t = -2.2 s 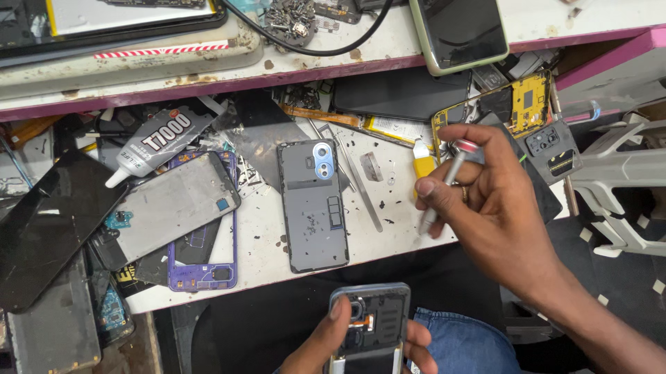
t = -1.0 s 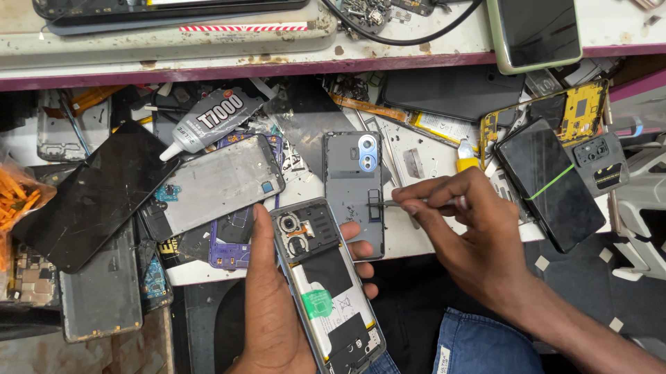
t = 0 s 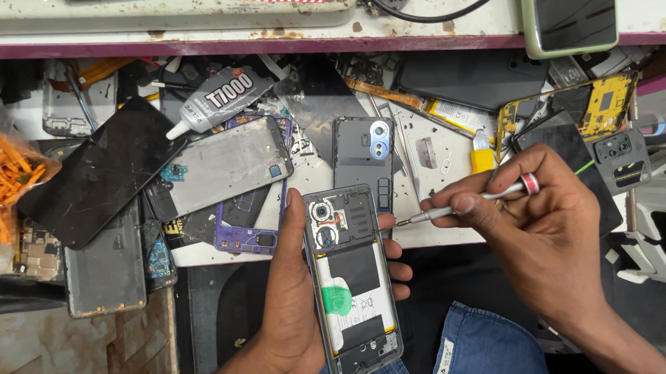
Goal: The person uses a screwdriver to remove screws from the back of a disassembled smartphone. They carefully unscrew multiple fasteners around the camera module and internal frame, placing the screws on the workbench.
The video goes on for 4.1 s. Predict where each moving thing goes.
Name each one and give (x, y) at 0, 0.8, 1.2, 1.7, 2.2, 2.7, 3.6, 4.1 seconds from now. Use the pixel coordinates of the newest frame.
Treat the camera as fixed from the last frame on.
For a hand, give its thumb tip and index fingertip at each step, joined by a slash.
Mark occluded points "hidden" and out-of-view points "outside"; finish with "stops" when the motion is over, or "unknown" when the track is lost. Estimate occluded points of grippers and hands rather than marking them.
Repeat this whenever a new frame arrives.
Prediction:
opened smartphone with exposed battery: (352, 280) (353, 280) (353, 281) (351, 280) (355, 281) (354, 282) (335, 278) (336, 278)
silver precision screwdriver with red cap: (466, 205) (457, 206) (467, 228) (455, 232) (467, 239) (462, 240) (436, 207) (437, 199)
left hand: (284, 199)/(392, 222) (287, 196)/(394, 221) (295, 196)/(398, 223) (291, 198)/(389, 225) (296, 198)/(397, 228) (295, 199)/(386, 227) (270, 187)/(360, 218) (274, 188)/(360, 220)
right hand: (471, 192)/(493, 186) (466, 193)/(489, 184) (449, 216)/(477, 209) (445, 253)/(466, 215) (424, 254)/(449, 211) (433, 259)/(457, 229) (428, 213)/(443, 204) (427, 204)/(439, 197)

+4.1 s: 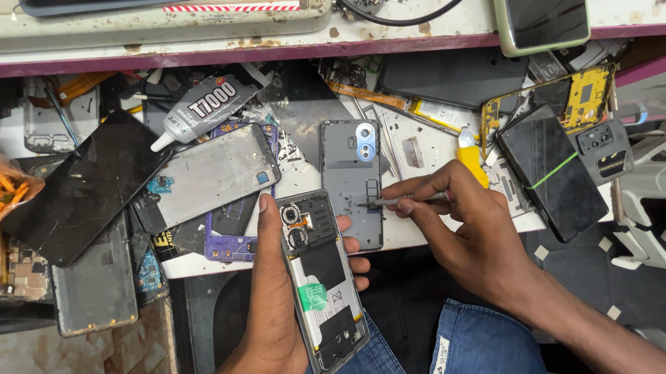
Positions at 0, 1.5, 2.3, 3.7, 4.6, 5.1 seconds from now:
opened smartphone with exposed battery: (322, 280) (338, 282) (336, 285) (349, 293) (328, 284) (330, 286)
silver precision screwdriver with red cap: (416, 201) (428, 187) (425, 223) (433, 223) (422, 203) (439, 186)
left hand: (258, 196)/(346, 223) (272, 198)/(367, 224) (279, 201)/(363, 221) (298, 208)/(373, 235) (273, 197)/(341, 222) (279, 198)/(347, 228)
right hand: (407, 205)/(417, 198) (441, 179)/(449, 172) (404, 248)/(432, 221) (407, 235)/(436, 213) (400, 212)/(423, 200) (431, 189)/(456, 173)

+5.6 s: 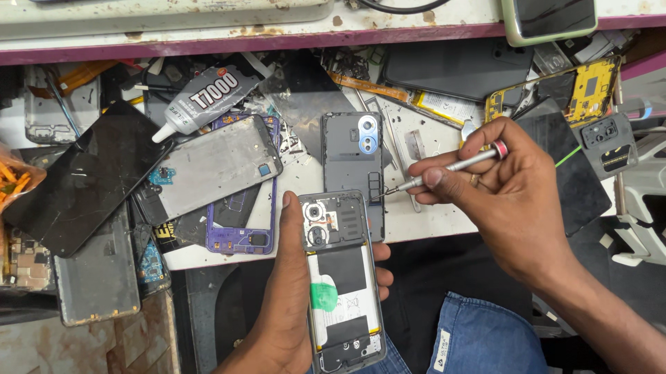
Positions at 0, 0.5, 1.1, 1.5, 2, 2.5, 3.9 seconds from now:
opened smartphone with exposed battery: (341, 282) (346, 286) (347, 285) (347, 284) (347, 285) (349, 284) (355, 289)
silver precision screwdriver with red cap: (443, 171) (438, 172) (443, 171) (448, 173) (449, 173) (449, 175) (451, 186)
left hand: (284, 194)/(370, 232) (289, 201)/(376, 232) (293, 196)/(376, 235) (292, 196)/(376, 233) (293, 195)/(376, 234) (295, 195)/(377, 234) (309, 198)/(378, 230)
right hand: (438, 170)/(462, 156) (437, 167)/(459, 153) (439, 171)/(463, 152) (440, 174)/(466, 152) (439, 177)/(467, 154) (438, 181)/(468, 156) (416, 217)/(444, 174)

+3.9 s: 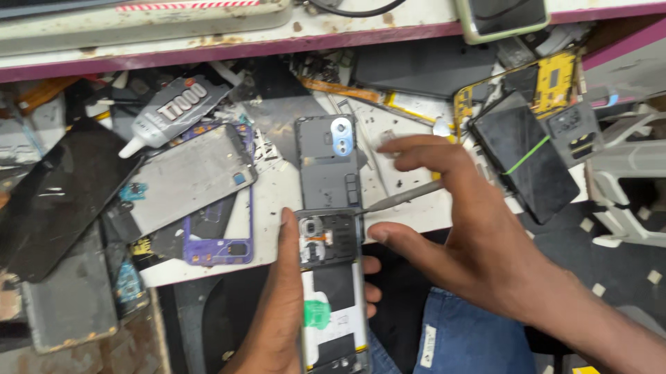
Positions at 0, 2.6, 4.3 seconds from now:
silver precision screwdriver with red cap: (418, 192) hidden (407, 171)
right hand: (387, 224)/(412, 181) (393, 178)/(404, 179) (396, 181)/(405, 177)

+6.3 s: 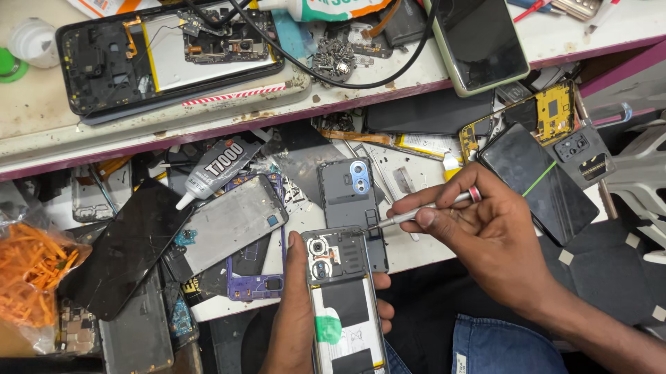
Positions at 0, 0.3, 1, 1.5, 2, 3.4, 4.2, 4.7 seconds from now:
opened smartphone with exposed battery: (343, 315) (349, 317) (350, 319) (350, 318) (349, 318) (358, 326) (359, 319) (370, 316)
silver precision screwdriver with red cap: (424, 211) (419, 215) (415, 218) (414, 219) (414, 220) (438, 248) (423, 261) (446, 226)
left hand: (288, 240)/(364, 254) (296, 243)/(370, 257) (297, 242)/(371, 258) (297, 243)/(370, 259) (297, 242)/(370, 259) (313, 247)/(378, 268) (314, 240)/(381, 262) (326, 243)/(388, 269)
right hand: (427, 213)/(441, 205) (426, 215)/(439, 207) (423, 221)/(439, 211) (421, 223)/(438, 213) (423, 225)/(437, 214) (415, 274)/(423, 233) (390, 282)/(408, 249) (403, 265)/(420, 216)

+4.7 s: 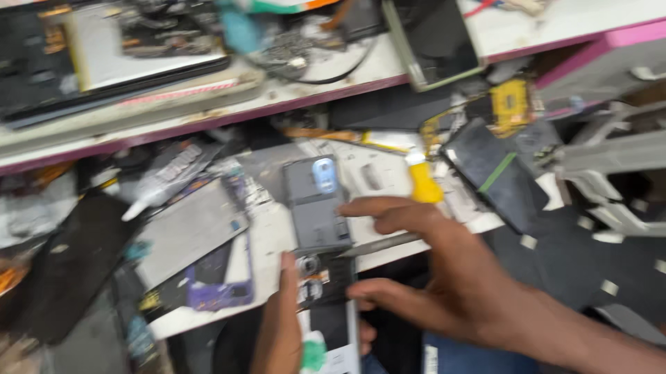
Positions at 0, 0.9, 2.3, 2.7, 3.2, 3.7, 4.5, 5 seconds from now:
opened smartphone with exposed battery: (327, 328) hidden (285, 338) (285, 339) (295, 342) (314, 349) (320, 357) (321, 354)
silver precision screwdriver with red cap: (393, 241) hidden (348, 223) (347, 222) (360, 224) (360, 234) stops
left hand: (276, 257)/(343, 277) (338, 216)/(381, 233) (201, 267)/(290, 271) (205, 266)/(290, 273) (220, 271)/(305, 277) (251, 272)/(333, 284) (262, 274)/(341, 287) (262, 275)/(340, 287)
right hand: (352, 284)/(366, 233) (375, 255)/(384, 245) (361, 222)/(359, 218) (362, 222)/(359, 219) (379, 216)/(375, 211) (381, 224)/(373, 217) stops

